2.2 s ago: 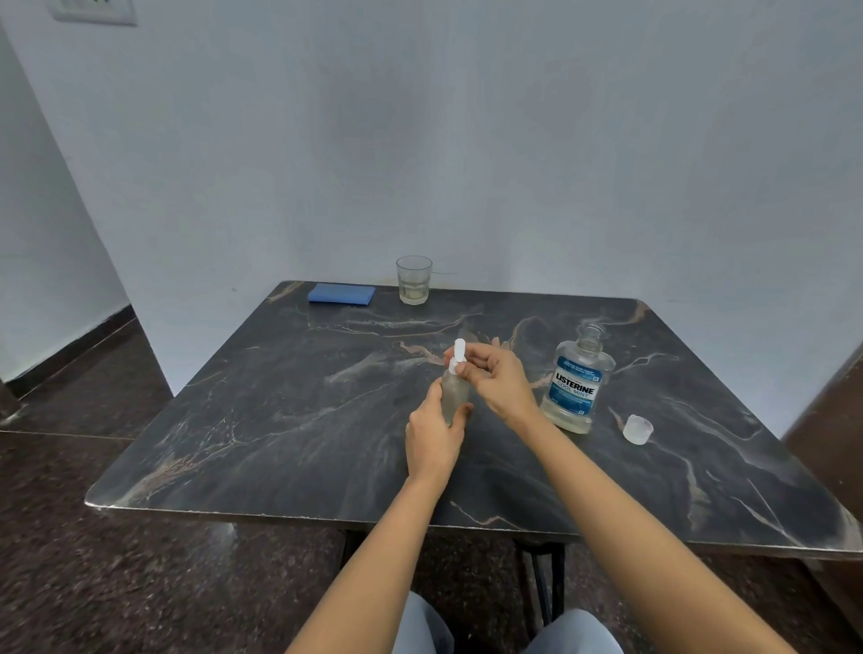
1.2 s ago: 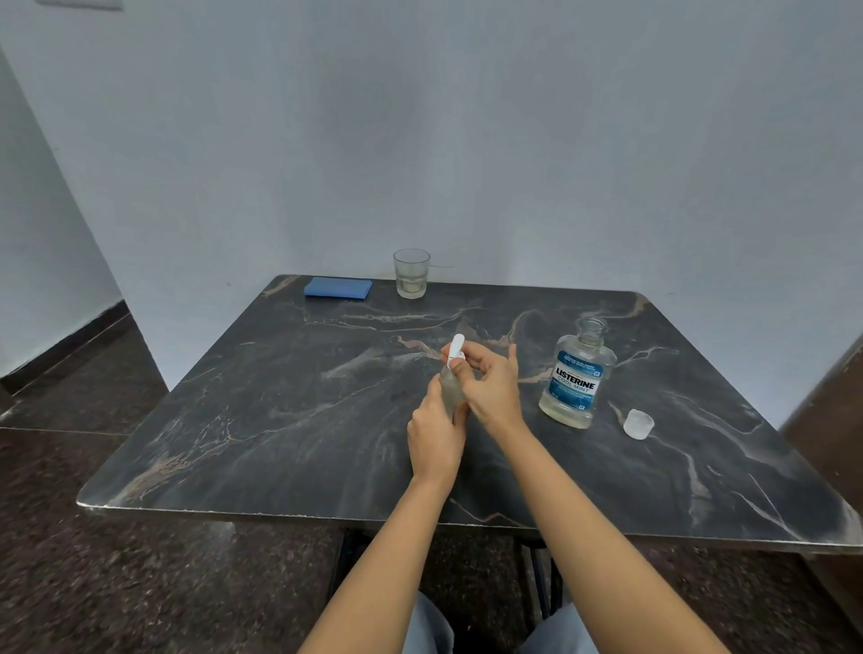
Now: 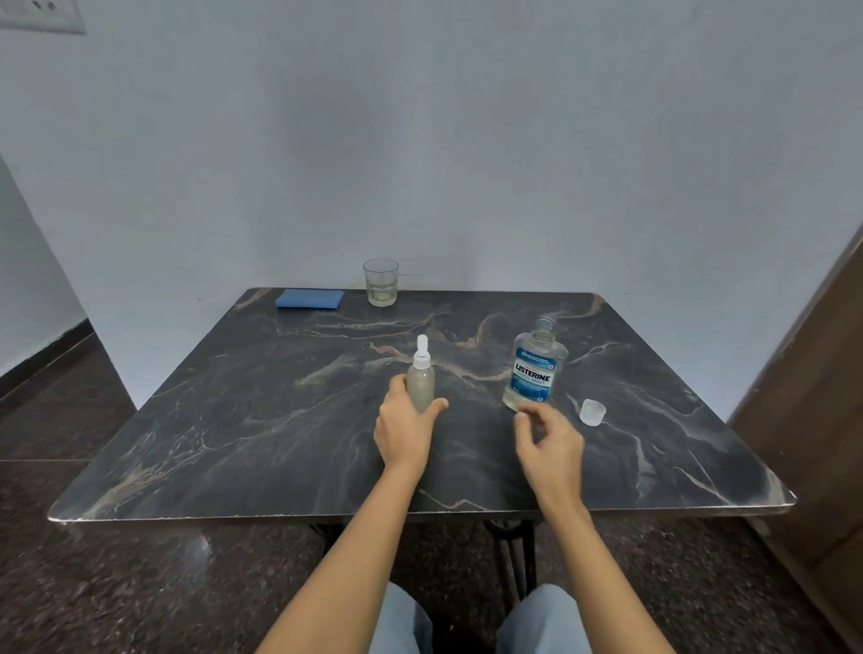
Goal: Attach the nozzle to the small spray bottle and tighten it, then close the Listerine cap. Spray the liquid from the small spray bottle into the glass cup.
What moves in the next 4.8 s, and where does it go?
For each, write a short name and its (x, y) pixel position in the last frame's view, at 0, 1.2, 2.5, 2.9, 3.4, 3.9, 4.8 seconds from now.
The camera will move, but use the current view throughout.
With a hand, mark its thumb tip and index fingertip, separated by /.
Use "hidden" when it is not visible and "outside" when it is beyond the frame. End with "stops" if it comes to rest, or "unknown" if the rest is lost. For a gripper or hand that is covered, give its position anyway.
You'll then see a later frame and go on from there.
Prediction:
Listerine bottle: (535, 369) (551, 376) (591, 382) (592, 384) (599, 391) (595, 382) (594, 384)
translucent Listerine cap: (592, 413) (591, 314) hidden hidden hidden (609, 334) (609, 334)
left hand: (447, 400)/(407, 382) (565, 376)/(543, 341) (603, 374)/(580, 345) (607, 377)/(585, 348) (596, 374)/(587, 351) (607, 374)/(564, 323) (396, 290)/(357, 275)
right hand: (530, 418)/(527, 406) (588, 330)/(577, 306) (574, 330)/(623, 328) (583, 337)/(601, 331) (611, 322)/(610, 341) (597, 269)/(638, 284) (420, 326)/(429, 321)

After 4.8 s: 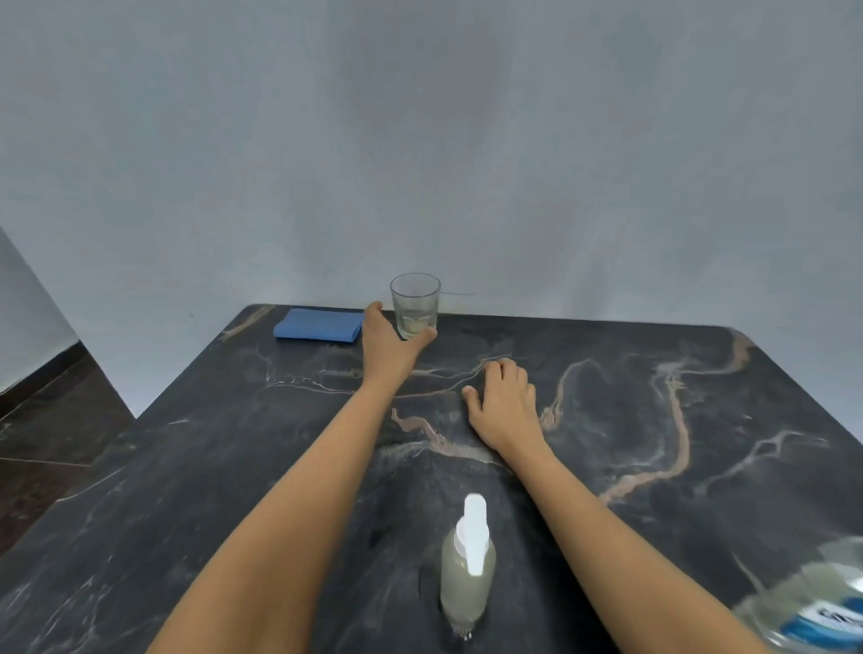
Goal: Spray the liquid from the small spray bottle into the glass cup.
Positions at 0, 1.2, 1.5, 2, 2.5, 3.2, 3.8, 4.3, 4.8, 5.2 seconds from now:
small clear spray bottle: (465, 588) (465, 588) (465, 588) (459, 597) (448, 565) (434, 624) (429, 629) (427, 624) (423, 634) (423, 635)
white pump nozzle: (473, 531) (473, 531) (473, 531) (461, 528) (396, 504) (348, 568) (350, 567) (349, 563) (343, 570) (346, 569)
glass cup: (415, 305) (308, 458) (301, 578) (302, 589) (299, 588) (301, 583) (299, 585) stops
left hand: (435, 330)/(380, 302) (351, 476)/(287, 433) (350, 604)/(284, 535) (355, 622)/(281, 537) (352, 619)/(282, 538) (353, 615)/(284, 531) stops
right hand: (469, 386)/(484, 375) (512, 475)/(495, 445) (516, 580)/(498, 496) (446, 592)/(451, 530) (409, 562)/(406, 452) (374, 585)/(333, 526) (376, 578)/(331, 527) (369, 569)/(335, 524) stops

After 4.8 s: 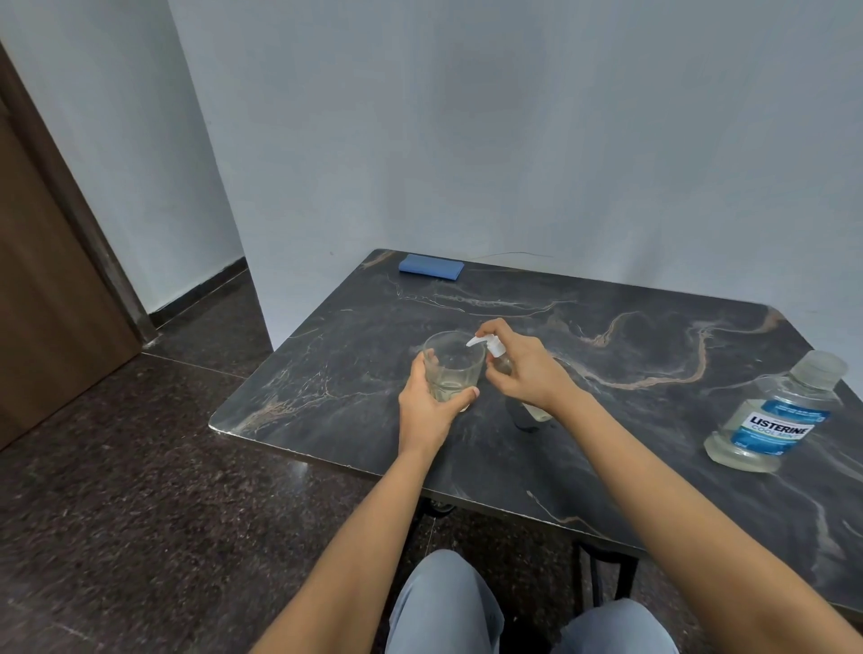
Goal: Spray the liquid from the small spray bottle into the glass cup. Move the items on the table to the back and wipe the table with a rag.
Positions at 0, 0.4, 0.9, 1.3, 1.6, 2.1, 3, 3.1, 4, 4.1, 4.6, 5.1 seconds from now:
small clear spray bottle: (522, 388) (522, 387) (526, 374) (572, 359) (571, 366) (574, 357) (571, 264) stops
white pump nozzle: (489, 344) (491, 342) (515, 320) (588, 309) (586, 319) (584, 315) (581, 230) stops
Listerine bottle: (774, 423) (774, 423) (774, 423) (774, 423) (774, 423) (774, 423) (774, 423) (774, 423) (774, 423) (774, 423) (774, 423) (753, 396)
translucent Listerine cap: (818, 369) (818, 369) (818, 369) (818, 369) (818, 369) (818, 369) (818, 369) (818, 369) (818, 369) (818, 369) (818, 369) (795, 349)
glass cup: (453, 367) (454, 367) (455, 365) (462, 351) (463, 347) (466, 340) (507, 252) stops
left hand: (478, 391)/(439, 350) (479, 390)/(440, 349) (479, 390)/(441, 351) (486, 373)/(445, 336) (486, 367)/(448, 331) (489, 357)/(446, 324) (521, 264)/(493, 244) (522, 264)/(494, 245) (527, 308)/(516, 305) (537, 327)/(528, 325) (566, 394)/(561, 394) (553, 367)/(549, 367)
right hand: (489, 366)/(478, 337) (489, 364)/(479, 336) (503, 348)/(511, 307) (552, 328)/(579, 317) (544, 346)/(579, 320) (560, 376)/(576, 358) (560, 277)/(570, 271) (560, 277)/(570, 271) (576, 343)/(588, 329) (589, 364)/(601, 350) (711, 429)/(822, 439) (697, 405)/(782, 404)

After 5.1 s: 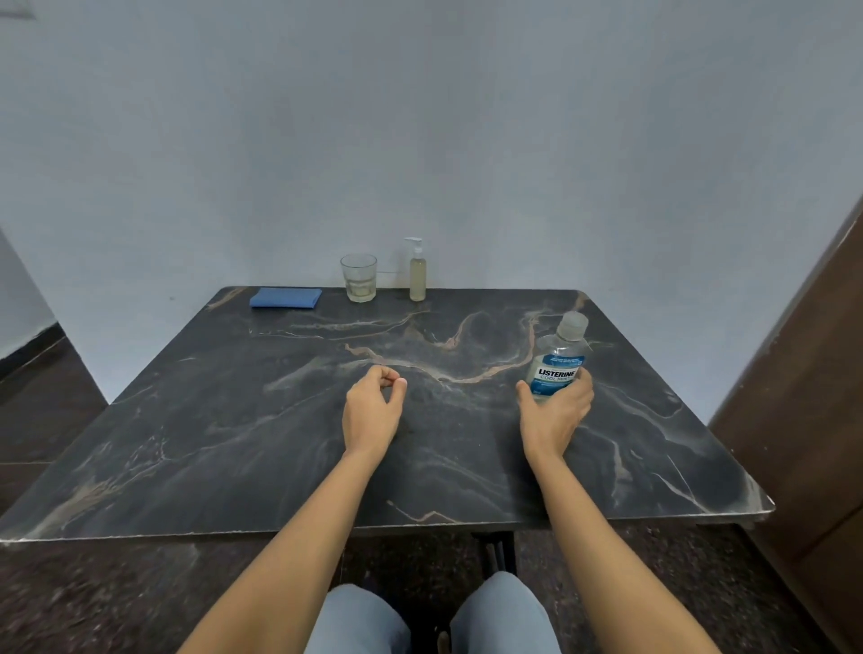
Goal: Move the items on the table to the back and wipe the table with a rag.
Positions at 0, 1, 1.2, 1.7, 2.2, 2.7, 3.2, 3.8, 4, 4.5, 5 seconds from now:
Listerine bottle: (557, 368) (489, 272) stops
translucent Listerine cap: (573, 325) (494, 242) stops
folded blue rag: (286, 297) (286, 297) (286, 297) (286, 297) (278, 297) (294, 309) (466, 349) (481, 442) (486, 424) (547, 419) (585, 407)
left hand: (399, 377)/(397, 378) (404, 314)/(399, 314) (403, 314)/(397, 313) (295, 334)/(287, 330) (279, 335)/(275, 339) (273, 332)/(272, 342) (321, 385)/(314, 384) (396, 439)/(391, 433) (384, 431)/(375, 423) (475, 440)/(468, 431) (467, 442)/(465, 442)
right hand: (522, 385)/(578, 369) (469, 287)/(501, 275) (468, 287)/(500, 275) (422, 296)/(438, 285) (300, 304)/(296, 297) (325, 304)/(322, 303) (491, 338)/(481, 334) (480, 459)/(466, 436) (481, 442)/(471, 413) (547, 431)/(542, 402) (577, 420)/(570, 394)

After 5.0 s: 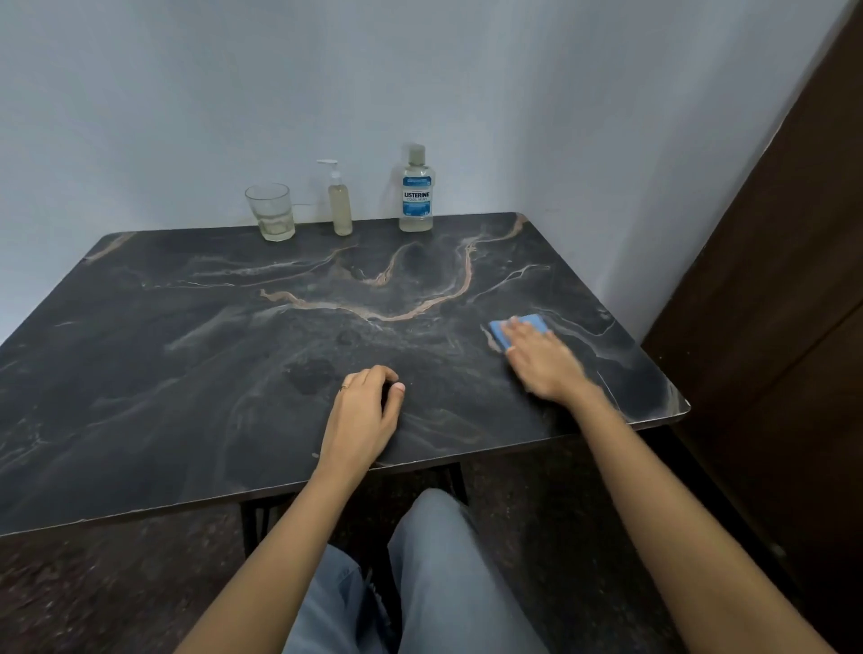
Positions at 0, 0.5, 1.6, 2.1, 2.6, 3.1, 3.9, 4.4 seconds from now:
folded blue rag: (519, 333) (440, 382) (343, 362) (330, 352) (385, 347) (222, 413) (227, 439) (198, 420)
left hand: (395, 383)/(395, 383) (383, 374)/(380, 367) (232, 375)/(226, 364) (225, 372)/(226, 366) (172, 380)/(175, 369) (110, 404)/(119, 393) (106, 400)/(119, 395) (104, 398)/(117, 395)
right hand: (510, 347)/(505, 321) (449, 401)/(430, 369) (331, 355)/(328, 326) (311, 350)/(307, 323) (377, 337)/(373, 311) (218, 415)/(208, 381) (228, 431)/(213, 397) (185, 420)/(180, 385)

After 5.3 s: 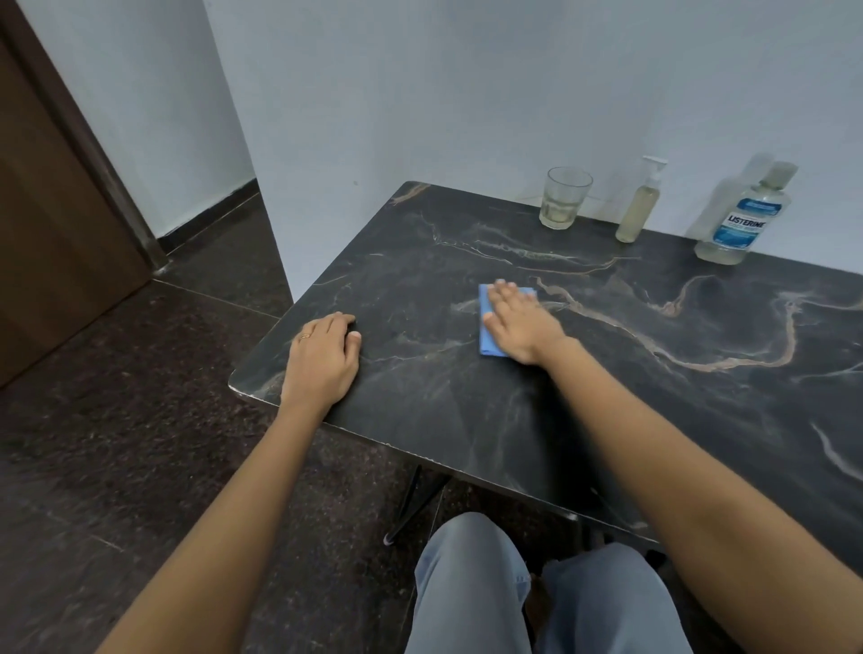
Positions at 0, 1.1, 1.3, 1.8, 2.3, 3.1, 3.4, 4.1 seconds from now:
folded blue rag: (499, 318) (521, 300) (400, 312) (420, 433) (511, 287) (322, 423) (338, 357) (567, 311)
left hand: (351, 333)/(349, 322) (293, 324)/(292, 315) (282, 323)/(288, 318) (277, 321)/(286, 325) (274, 316)/(281, 311) (248, 311)/(260, 298) (292, 301)/(296, 294) (326, 319)/(323, 312)
right hand: (478, 318)/(484, 290) (511, 292)/(524, 270) (390, 310)/(399, 279) (424, 429)/(410, 376) (504, 277)/(516, 259) (306, 414)/(284, 375) (330, 340)/(319, 312) (565, 301)/(575, 281)

